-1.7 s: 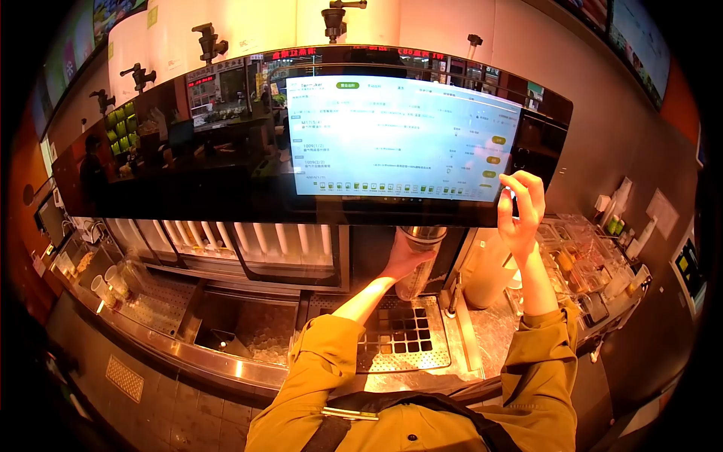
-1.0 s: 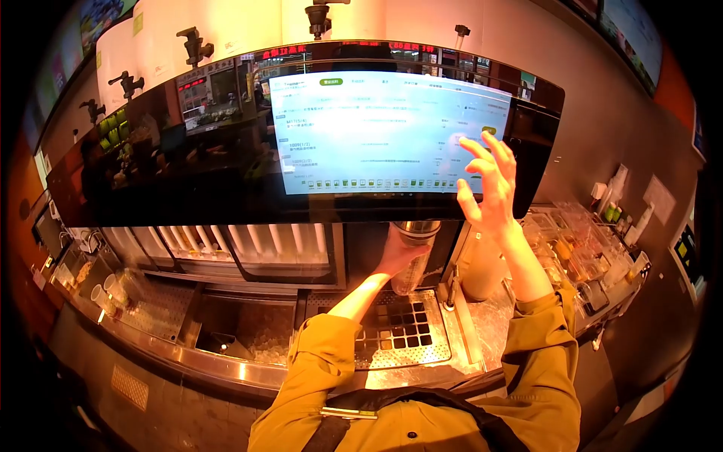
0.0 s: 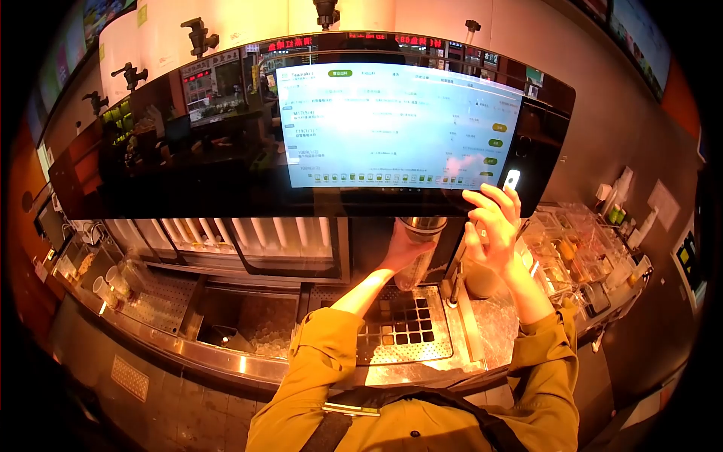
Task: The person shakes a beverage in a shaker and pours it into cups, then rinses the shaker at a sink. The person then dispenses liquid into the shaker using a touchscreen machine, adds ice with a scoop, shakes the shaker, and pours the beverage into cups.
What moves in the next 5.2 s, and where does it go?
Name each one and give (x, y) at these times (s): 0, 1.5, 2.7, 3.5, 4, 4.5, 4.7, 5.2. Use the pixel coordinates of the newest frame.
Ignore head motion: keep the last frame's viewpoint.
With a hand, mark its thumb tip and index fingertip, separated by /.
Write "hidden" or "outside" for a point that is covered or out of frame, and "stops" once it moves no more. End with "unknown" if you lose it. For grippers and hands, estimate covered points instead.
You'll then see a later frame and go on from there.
left hand: (433, 244)/(413, 201) (435, 244)/(417, 206) (437, 240)/(429, 212) (434, 239)/(430, 210) (437, 236)/(426, 209) (431, 246)/(414, 202) (432, 246)/(417, 206) (433, 246)/(416, 212)
right hand: (471, 221)/(475, 215) (488, 239)/(492, 234) (431, 226)/(436, 220) (380, 172)/(392, 161) (429, 220)/(440, 222) (460, 177)/(469, 158) (483, 135)/(505, 101) (493, 213)/(504, 205)

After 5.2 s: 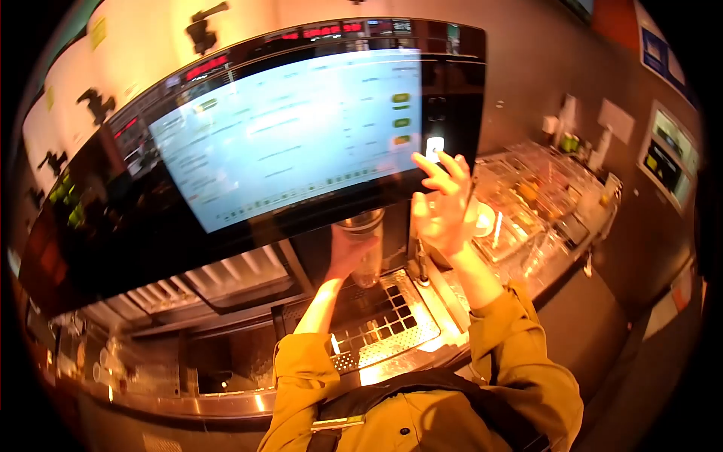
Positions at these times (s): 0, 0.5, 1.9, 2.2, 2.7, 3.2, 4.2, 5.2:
tall clear shaker body: (364, 258) (364, 258) (364, 262) (363, 265) (362, 278) stops
clear plastic cup: hidden (538, 255) (538, 255) (538, 255) (538, 255) (538, 255) outside (139, 383)
clear plastic cup: hidden (561, 237) (561, 237) (561, 237) (561, 237) (561, 237) (255, 390) (138, 351)
left hand: (377, 239)/(350, 209) (376, 238)/(350, 206) (376, 252)/(344, 224) (374, 254)/(337, 227) (376, 269)/(331, 248) (518, 291)/(505, 271) outside (146, 385)/(129, 397)
right hand: (420, 193)/(429, 182) (444, 211)/(457, 201) (439, 341)/(439, 335) (439, 339)/(439, 334) (445, 341)/(447, 333) (554, 276)/(566, 271) (276, 416)/(263, 380) (239, 385)/(243, 383)

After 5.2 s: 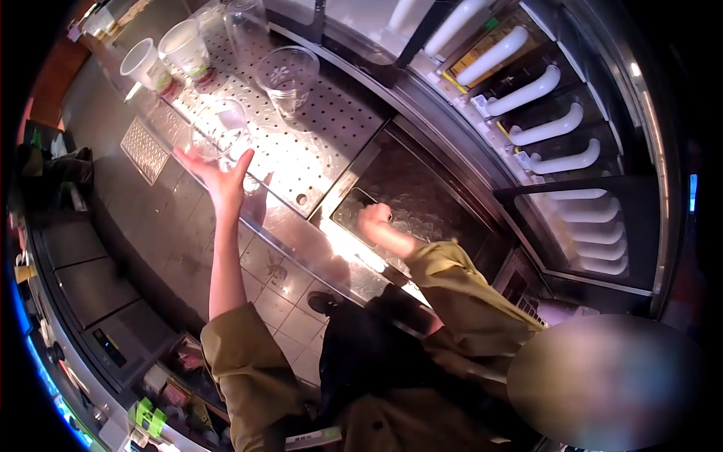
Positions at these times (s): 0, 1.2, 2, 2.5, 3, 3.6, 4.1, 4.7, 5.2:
tall clear shaker body: (556, 311) (556, 311) (569, 314) (569, 317) (571, 325) (570, 327) (325, 146) (307, 115) (307, 115)
metal ice scoop: hidden (407, 198) (572, 358) (600, 335) (584, 330) (531, 309) (397, 242) (407, 242) (410, 90)
left hand: (240, 151)/(176, 153) (321, 347)/(317, 331) (578, 340)/(610, 317) (582, 341)/(613, 315) (585, 348)/(608, 321) (589, 358)/(625, 332) (360, 141)/(302, 64) (321, 55)/(289, 2) (286, 12)/(310, 24)
right hand: (365, 222)/(369, 222) (432, 229)/(429, 228) (576, 371)/(570, 371) (612, 340)/(613, 335) (588, 343)/(583, 342) (547, 319)/(547, 309) (414, 222)/(420, 220) (431, 242)/(429, 243) (472, 91)/(475, 105)

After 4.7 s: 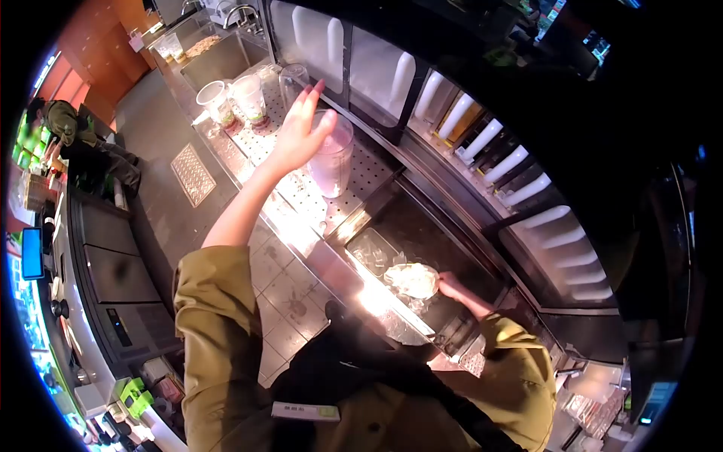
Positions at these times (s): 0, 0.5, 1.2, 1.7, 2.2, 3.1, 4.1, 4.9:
tall clear shaker body: (330, 156) (330, 156) (330, 156) (330, 156) (329, 150) (329, 138) (329, 151) (329, 151)
clear domed shaker lid: hidden hidden hidden hidden hidden hidden (263, 76) (156, 80)
metal ice scoop: (411, 280) (395, 142) (431, 219) (399, 283) (425, 223) (397, 170) hidden hidden
left hand: (335, 118)/(320, 84) (317, 92)/(334, 98) (297, 86)/(325, 86) (299, 113)/(303, 106) (335, 149)/(316, 93) (321, 155)/(319, 75) (263, 79)/(272, 64) (141, 78)/(166, 70)
right hand: (432, 281)/(432, 283) (437, 140)/(443, 150) (454, 220)/(466, 223) (417, 281)/(419, 282) (463, 220)/(465, 223) (426, 182)/(428, 186) (291, 242)/(308, 238) (182, 156)/(190, 150)

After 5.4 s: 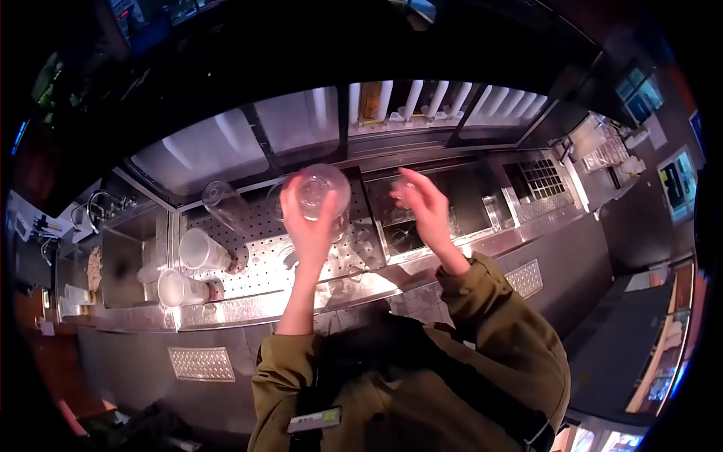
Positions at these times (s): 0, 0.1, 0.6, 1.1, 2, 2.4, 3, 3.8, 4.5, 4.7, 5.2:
tall clear shaker body: (329, 212) (329, 212) (329, 212) (330, 210) (352, 405) outside outside (437, 419) outside (487, 450) (470, 415)
clear domed shaker lid: (321, 191) (324, 185) (323, 177) (323, 187) (522, 379) (528, 415) (539, 417) (559, 400) (548, 441) (554, 415) (547, 404)
small clear shaker cap: (403, 192) (383, 175) (328, 156) (325, 174) (553, 356) (543, 405) (551, 410) (568, 391) (561, 425) (557, 403) (554, 399)
left hand: (334, 195)/(303, 174) (339, 182)/(308, 162) (345, 188)/(304, 161) (322, 239)/(356, 223) (509, 438)/(424, 432) unknown
right hand: (405, 190)/(401, 172) (389, 168)/(383, 152) (323, 161)/(320, 135) (308, 175)/(307, 170) (508, 369)/(493, 363) (551, 413)/(527, 391) (529, 432)/(535, 424) (530, 410)/(525, 379) (559, 442)/(569, 444) (577, 431)/(601, 427) (561, 421)/(597, 372)

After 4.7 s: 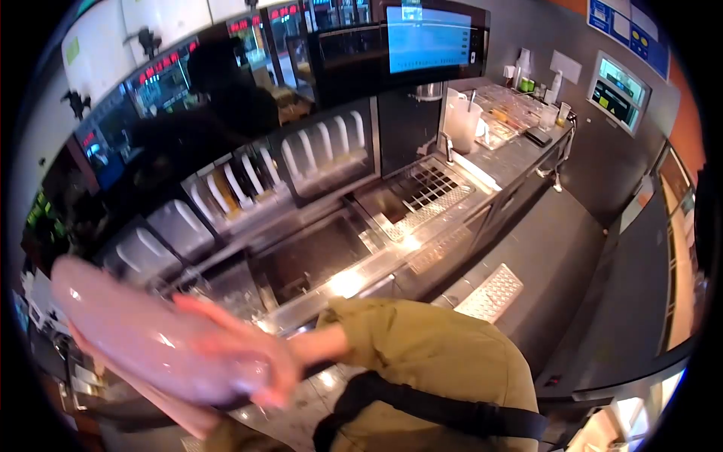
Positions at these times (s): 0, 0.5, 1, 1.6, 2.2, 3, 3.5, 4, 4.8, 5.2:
tall clear shaker body: (124, 320) (134, 317) (139, 379) (137, 398) (139, 418) (135, 421) (229, 355) (199, 318) (189, 350) (198, 376)
clear domed shaker lid: (215, 367) (246, 373) (256, 407) (239, 424) (222, 433) (202, 451) (227, 326) (195, 305) (186, 336) (190, 337)
small clear shaker cap: (258, 376) (299, 387) (303, 412) (275, 416) (246, 425) outside (226, 312) (186, 298) (153, 270) hidden
left hand: (76, 306)/(84, 284) (88, 299)/(97, 280) (87, 308)/(95, 292) (100, 367)/(106, 351) (125, 420)/(117, 392) (130, 439)/(119, 409) (234, 357)/(241, 340) (229, 323)/(187, 324) (201, 365)/(168, 341) (190, 364)/(184, 346)
right hand: (292, 427)/(216, 387) (300, 415)/(231, 324) (283, 402)/(210, 343) (290, 438)/(260, 430) (286, 446)/(232, 415) outside/(188, 402) (191, 344)/(192, 334) (180, 307)/(185, 306) (161, 279)/(146, 275) (225, 319)/(202, 299)

